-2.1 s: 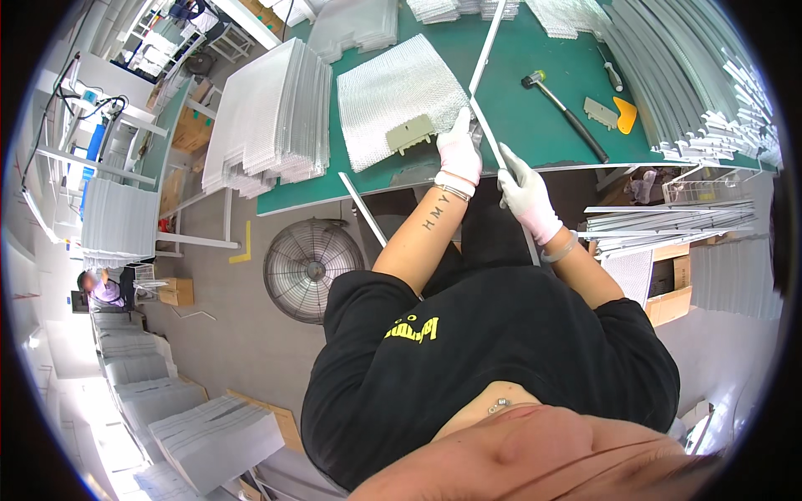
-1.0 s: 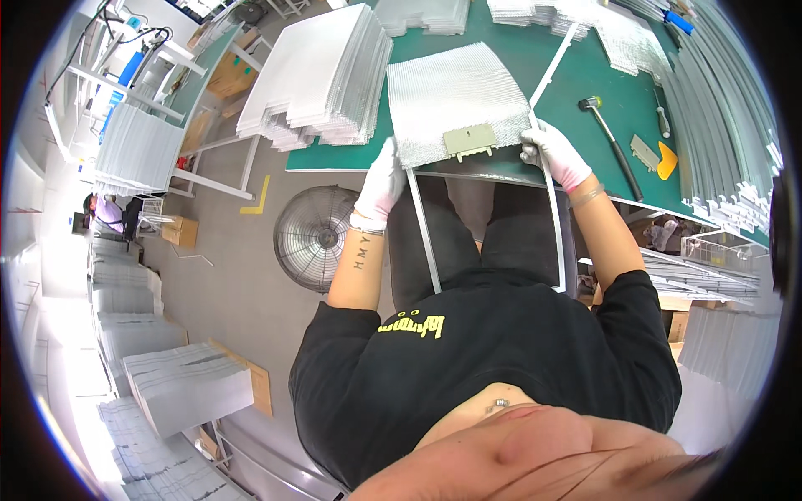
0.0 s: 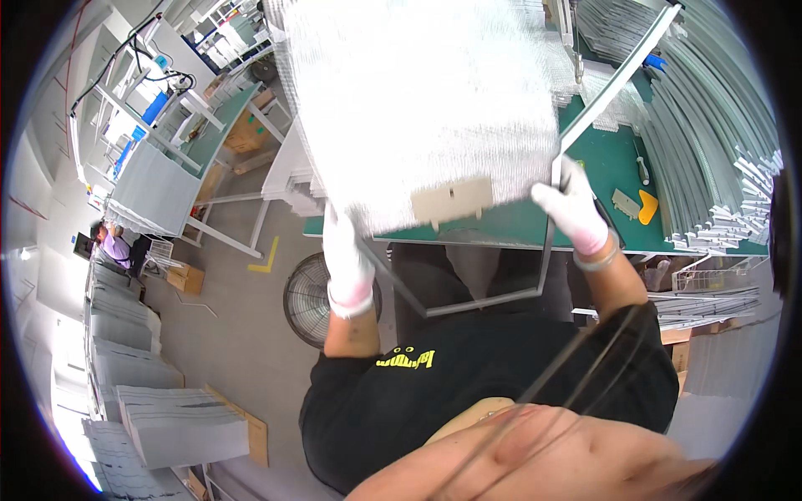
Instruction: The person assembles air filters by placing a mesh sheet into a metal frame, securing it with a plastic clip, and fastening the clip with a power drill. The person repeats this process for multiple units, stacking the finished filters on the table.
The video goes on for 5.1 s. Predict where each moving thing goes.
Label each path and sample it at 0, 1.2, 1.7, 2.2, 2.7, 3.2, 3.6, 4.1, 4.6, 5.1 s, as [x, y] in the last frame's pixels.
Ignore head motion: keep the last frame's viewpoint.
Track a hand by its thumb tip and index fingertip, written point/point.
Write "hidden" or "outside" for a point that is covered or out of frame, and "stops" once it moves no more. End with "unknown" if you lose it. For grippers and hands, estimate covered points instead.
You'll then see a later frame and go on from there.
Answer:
metal mesh sheet with beige clip: [424, 100] [436, 59] [438, 66] [454, 125] [460, 134] [470, 162] [467, 157] [500, 273] [500, 289] [498, 290]
aluminium filter frame: [457, 219] [471, 157] [471, 158] [464, 155] [468, 166] [470, 177] [470, 167] [499, 270] [500, 286] [498, 288]
left hand: [342, 207]/[347, 179] [402, 148]/[386, 162] [384, 136]/[374, 148] [422, 196]/[415, 180] [404, 166]/[402, 159] [417, 193]/[411, 178] [378, 160]/[371, 147] [422, 305]/[459, 263] [443, 259]/[455, 237] [418, 243]/[426, 230]
right hand: [531, 181]/[525, 163] [543, 125]/[539, 117] [543, 109]/[541, 95] [526, 180]/[523, 157] [537, 143]/[532, 132] [530, 164]/[526, 151] [564, 113]/[556, 96] [600, 285]/[597, 273] [598, 302]/[601, 291] [591, 309]/[600, 291]

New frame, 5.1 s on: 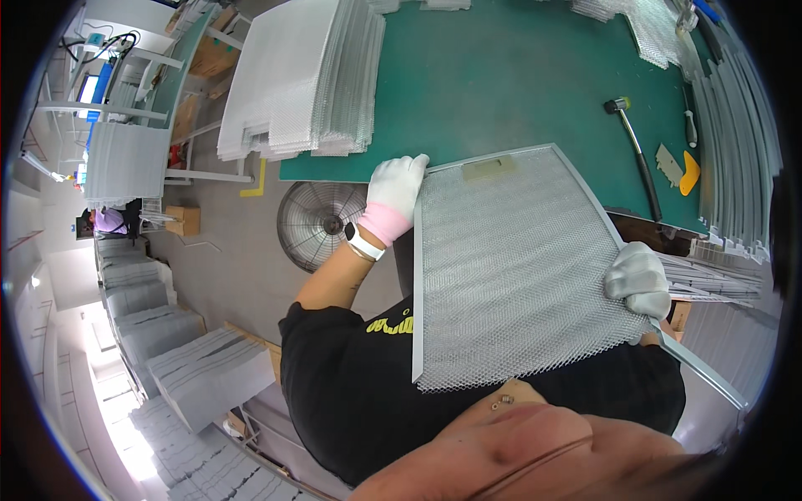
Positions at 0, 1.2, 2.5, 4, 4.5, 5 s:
metal mesh sheet with beige clip: [516, 266] [480, 108] [452, 129] [462, 117] [453, 128] [516, 33]
aluminium filter frame: [516, 263] [483, 117] [450, 115] [459, 104] [450, 115] [517, 24]
left hand: [419, 181]/[428, 164] [351, 127]/[344, 109] [366, 117]/[273, 98] [350, 75]/[320, 62] [366, 75]/[338, 59] outside
right hand: [615, 321]/[630, 304] [617, 67]/[661, 38] [498, 82]/[417, 52] [377, 74]/[364, 44] [380, 89]/[361, 55] [639, 158]/[646, 145]

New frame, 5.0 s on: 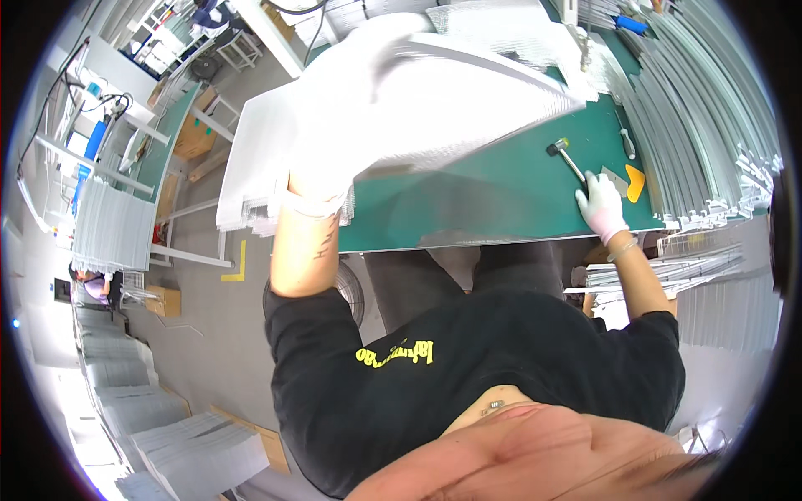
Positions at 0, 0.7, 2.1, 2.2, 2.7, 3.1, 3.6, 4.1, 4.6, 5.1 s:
metal mesh sheet with beige clip: [457, 106] [455, 120] [444, 120] [446, 119] [436, 112] [439, 111] [414, 106] [436, 116] [429, 215] [465, 229]
aluminium filter frame: [457, 100] [456, 116] [450, 117] [452, 115] [442, 109] [445, 107] [414, 106] [436, 114] [429, 215] [465, 229]
power drill with grey screw feeder: [574, 19] [574, 19] [574, 19] [574, 19] [541, 38] [507, 36] [490, 45] [506, 57] [565, 68] [660, 84]
left hand: [399, 83]/[405, 38] [532, 114]/[527, 106] [566, 122]/[544, 116] [570, 121]/[551, 119] [561, 110]/[547, 112] [561, 117]/[555, 110] [560, 123]/[556, 117] [558, 128]/[551, 125] [427, 313]/[426, 312] [450, 174]/[437, 156]
right hand: [585, 184]/[588, 171] [573, 190]/[555, 189] [597, 175]/[595, 142] [592, 144]/[596, 109] outside outside outside outside unknown

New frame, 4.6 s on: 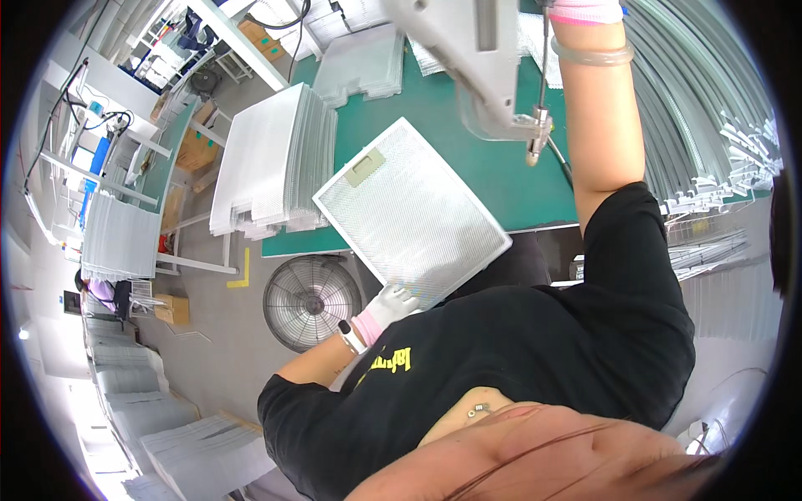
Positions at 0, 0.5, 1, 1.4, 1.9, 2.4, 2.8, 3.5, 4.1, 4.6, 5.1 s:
metal mesh sheet with beige clip: [412, 213] [441, 224] [449, 227] [449, 227] [449, 227] [452, 228] [495, 255] [498, 265] [502, 268] [499, 260] [497, 262]
aluminium filter frame: [412, 213] [441, 224] [449, 227] [449, 227] [449, 227] [452, 228] [482, 242] [492, 257] [495, 260] [485, 250] [487, 251]
power drill with grey screw feeder: [489, 50] [602, 47] [449, 50] [465, 68] [486, 66] [484, 66] [453, 110] [474, 134] [500, 138] [509, 113] [475, 118]
left hand: [411, 308]/[409, 307] [426, 171]/[414, 155] [432, 133]/[422, 92] [405, 93]/[392, 66] [425, 98]/[448, 64] [452, 162]/[441, 158] [468, 241]/[455, 223] [479, 252]/[478, 225] [481, 260]/[479, 241] [478, 248]/[474, 220] [475, 247]/[477, 218]

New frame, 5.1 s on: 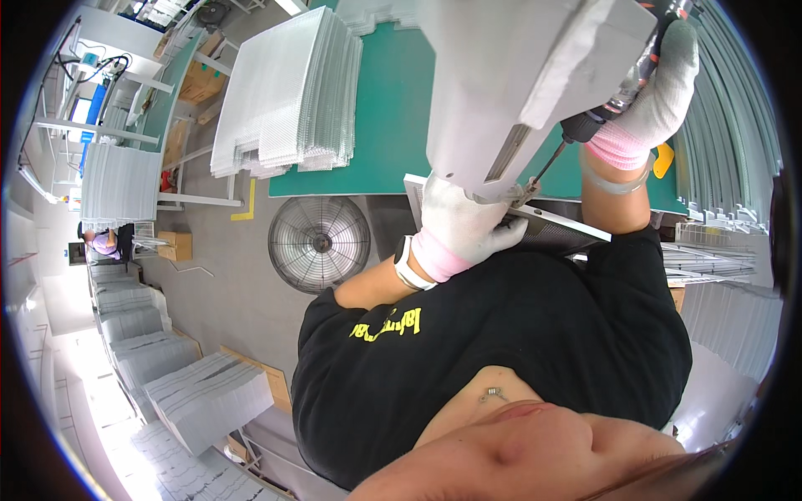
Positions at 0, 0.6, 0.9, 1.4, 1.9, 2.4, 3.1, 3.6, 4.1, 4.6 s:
metal mesh sheet with beige clip: [533, 233] [536, 233] [530, 222] [501, 198] [517, 206] [539, 234] [539, 235] [540, 241] [521, 218] [561, 201]
aluminium filter frame: [524, 219] [528, 220] [521, 205] [501, 194] [512, 196] [527, 220] [531, 221] [540, 234] [512, 201] [559, 176]
power drill with grey screw feeder: [545, 75] [520, 83] [542, 61] [677, 62] [616, 26] [542, 82] [518, 84] [536, 111] [593, 13] hidden
left hand: [515, 217]/[522, 186] [520, 215]/[526, 181] [516, 201]/[516, 172] [503, 150]/[494, 122] [516, 172]/[500, 157] [510, 218]/[512, 191] [519, 218]/[525, 189] [518, 226]/[529, 194] [503, 196]/[495, 169] [554, 185]/[556, 124]
right hand: [702, 46]/outside [624, 67]/[586, 29] unknown

